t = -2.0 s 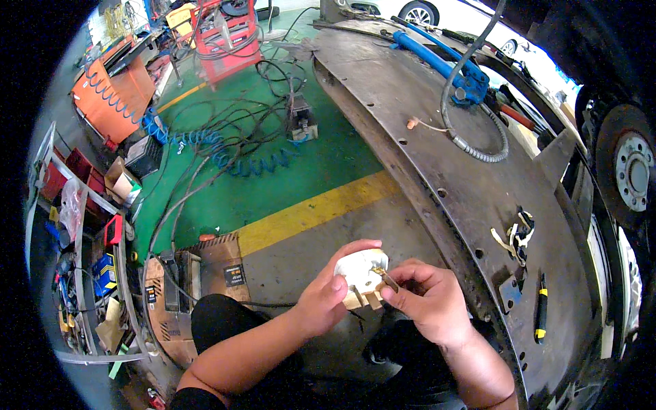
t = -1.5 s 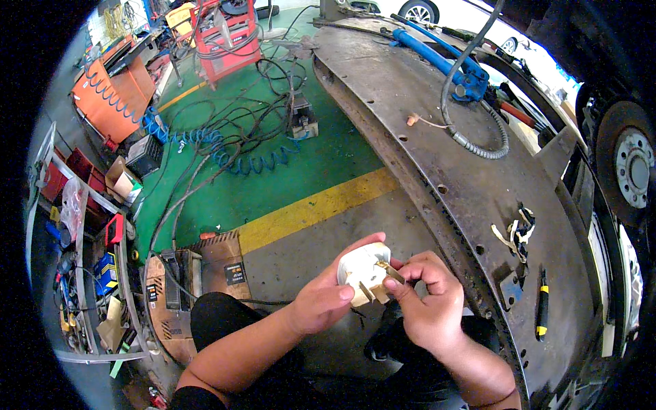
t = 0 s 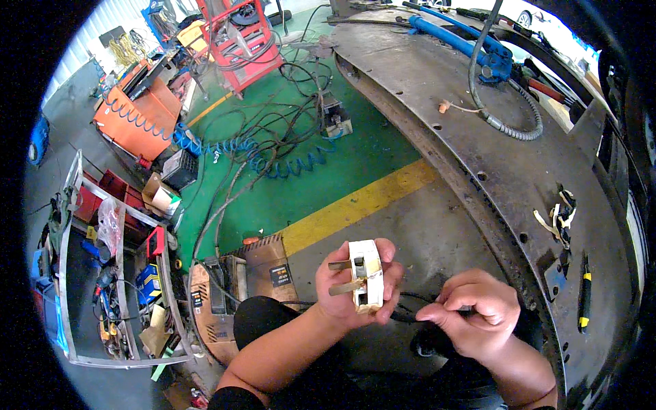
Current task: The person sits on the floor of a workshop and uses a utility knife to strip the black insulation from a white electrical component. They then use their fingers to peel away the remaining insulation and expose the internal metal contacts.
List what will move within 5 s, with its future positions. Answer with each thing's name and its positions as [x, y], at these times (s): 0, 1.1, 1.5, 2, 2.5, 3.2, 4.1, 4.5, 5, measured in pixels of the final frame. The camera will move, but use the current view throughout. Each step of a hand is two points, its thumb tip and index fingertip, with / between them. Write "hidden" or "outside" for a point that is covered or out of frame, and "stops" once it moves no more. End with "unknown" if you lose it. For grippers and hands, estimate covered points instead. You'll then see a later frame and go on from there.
white three-pin plug with black cord: [365, 276] [391, 244] [391, 245] [420, 299] [415, 291] [422, 280] [402, 284] [395, 293] [392, 298]
left hand: [341, 244]/[391, 253] [393, 266]/[375, 214] [398, 263]/[384, 216] [409, 322]/[421, 260] [411, 319]/[419, 251] [423, 315]/[416, 249] [429, 314]/[375, 265] [419, 325]/[364, 271] [421, 327]/[360, 284]
right hand: [418, 319]/[449, 308] [438, 279]/[454, 224] [403, 295]/[420, 243] [424, 324]/[422, 261] [425, 317]/[422, 264] [442, 299]/[428, 267] [429, 283]/[432, 261] [426, 298]/[434, 274] [422, 297]/[429, 274]

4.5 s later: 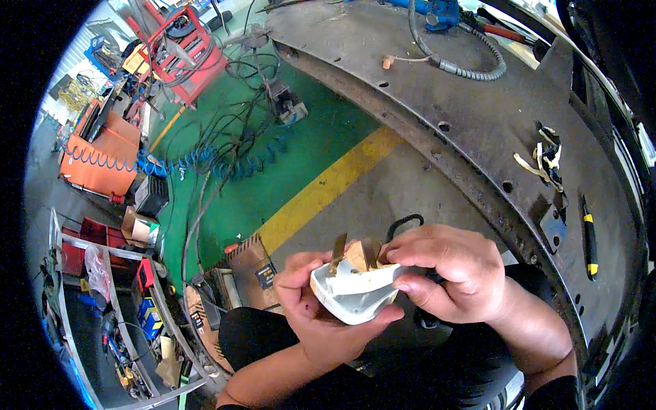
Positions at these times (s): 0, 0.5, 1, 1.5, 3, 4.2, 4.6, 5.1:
white three-pin plug with black cord: [356, 287] [353, 294] [359, 277] [368, 279] [337, 276] [359, 295] [360, 304] [353, 307]
left hand: [398, 315]/[313, 268] [402, 317]/[306, 286] [381, 315]/[323, 255] [386, 319]/[325, 255] [347, 308]/[302, 247] [358, 316]/[346, 260] [366, 331]/[351, 279] [342, 327]/[339, 281]
right hand: [396, 286]/[396, 258] [392, 285]/[391, 257] [388, 280]/[399, 253] [394, 278]/[403, 248] [382, 278]/[379, 246] [389, 314]/[384, 244] [391, 311]/[394, 266] [387, 322]/[379, 265]

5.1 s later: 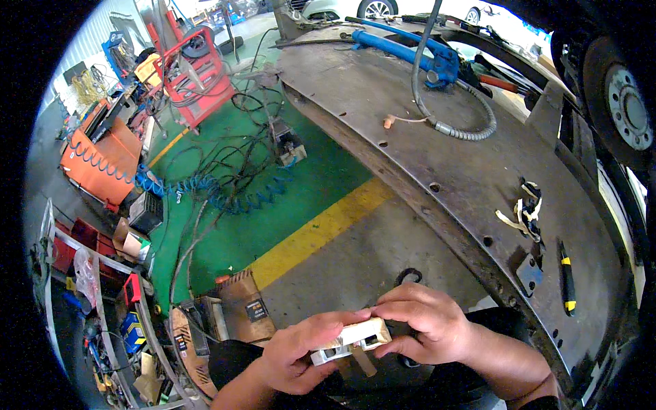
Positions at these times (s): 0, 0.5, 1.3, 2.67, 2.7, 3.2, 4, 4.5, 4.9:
white three-pin plug with black cord: [352, 341] [337, 302] [359, 310] [341, 304] [339, 305] [293, 353] [310, 264] [353, 295] [351, 335]
small strip of beige tape: hidden hidden hidden [375, 310] [375, 309] [365, 327] hidden hidden hidden
left hand: [340, 358]/[345, 320] [324, 331]/[331, 266] [322, 300]/[366, 270] [312, 293]/[352, 275] [310, 297]/[350, 276] [258, 339]/[298, 337] [294, 268]/[306, 249] [327, 323]/[343, 265] [346, 387]/[374, 297]
right hand: [379, 355]/[375, 308] [373, 330]/[366, 316] [374, 351]/[373, 349] [381, 307]/[379, 325] [382, 306]/[379, 323] [380, 315]/[375, 330] [373, 309]/[369, 297] [379, 304]/[379, 287] [376, 331]/[379, 323]

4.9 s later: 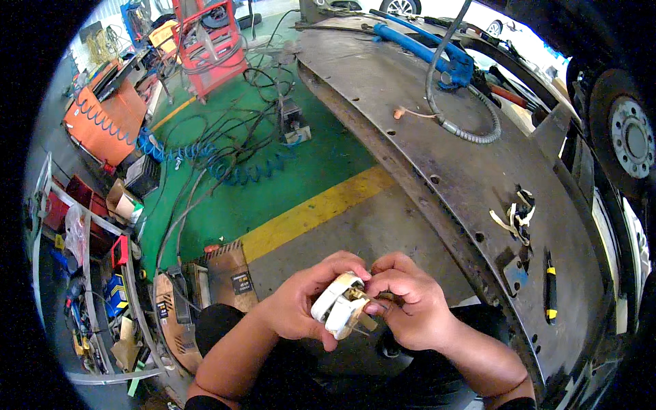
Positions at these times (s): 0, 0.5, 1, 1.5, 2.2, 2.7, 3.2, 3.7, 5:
white three-pin plug with black cord: [342, 305] [337, 272] [325, 264] [332, 269] [343, 290] [341, 284] [349, 278] [344, 288] [373, 276]
small strip of beige tape: hidden hidden hidden [395, 297] [396, 304] [397, 310] [401, 300] [404, 290] [417, 259]
left hand: [333, 356]/[368, 270] [306, 264]/[353, 255] [289, 239]/[343, 256] [287, 244]/[350, 258] [282, 276]/[369, 266] [324, 290]/[353, 254] [369, 310]/[342, 252] [370, 320]/[325, 260] [371, 313]/[333, 247]
right hand: [366, 306]/[371, 297] [368, 283]/[369, 268] [387, 269]/[379, 265] [364, 298]/[369, 285] [354, 330]/[350, 325] [346, 342]/[373, 275] [376, 302]/[368, 268] [380, 295]/[385, 272] [390, 275]/[391, 245]

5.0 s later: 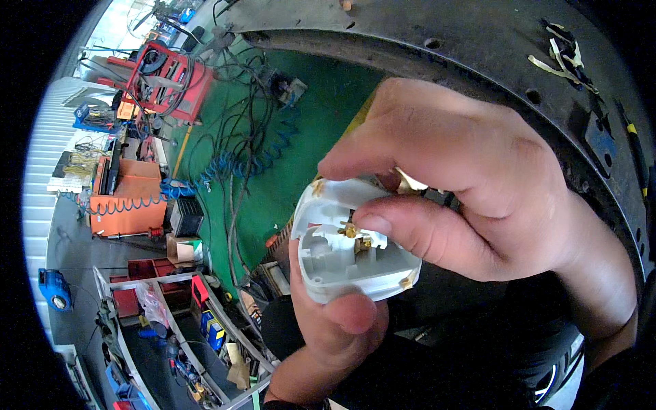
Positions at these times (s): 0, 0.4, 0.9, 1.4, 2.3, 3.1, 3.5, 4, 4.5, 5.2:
white three-pin plug with black cord: [355, 240] [358, 245] [346, 270] [346, 275] [345, 267] [356, 256] [351, 258] [364, 261] [345, 270] [343, 273]
left hand: [348, 326]/[324, 200] [335, 329]/[335, 194] [408, 322]/[290, 239] [402, 338]/[291, 244] [390, 331]/[292, 239] [407, 308]/[304, 244] [420, 283]/[289, 247] [421, 277]/[299, 270] [423, 305]/[284, 262] [422, 304]/[282, 277]
right hand: [362, 241]/[329, 178] [368, 232]/[341, 176] [384, 255]/[365, 191] [381, 273]/[369, 195] [383, 257]/[393, 234] [379, 209]/[407, 224] [398, 215]/[397, 202] [410, 233]/[391, 217] [404, 266]/[398, 243] [401, 268]/[396, 253]

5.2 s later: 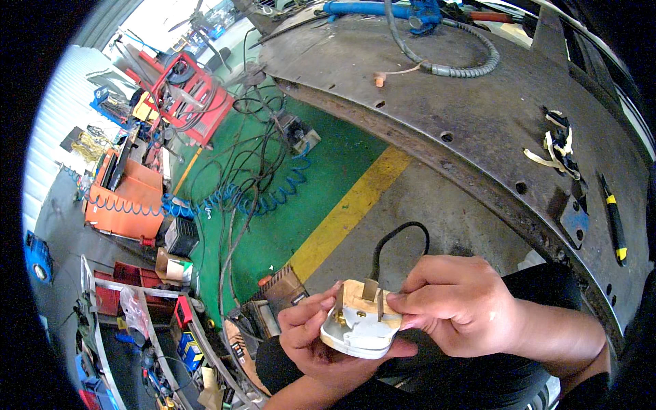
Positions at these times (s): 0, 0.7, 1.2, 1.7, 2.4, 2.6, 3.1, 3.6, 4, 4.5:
white three-pin plug with black cord: [362, 320] [360, 313] [340, 279] [333, 262] [371, 312] [368, 319] [374, 319] [378, 298] [369, 282] [374, 289]
left hand: [414, 347]/[320, 319] [413, 345]/[319, 300] [363, 316]/[309, 244] [304, 276]/[325, 239] [367, 352]/[369, 279] [369, 367]/[361, 289] [377, 358]/[368, 298] [355, 310]/[376, 268] [335, 269]/[381, 253] [344, 271]/[383, 262]
right hand: [404, 319]/[404, 309] [393, 316]/[400, 305] [383, 320]/[371, 290] [423, 283]/[394, 276] [403, 341]/[405, 325] [406, 332]/[409, 321] [400, 336]/[412, 323] [389, 324]/[408, 299] [434, 240]/[419, 228] [404, 299]/[388, 274]

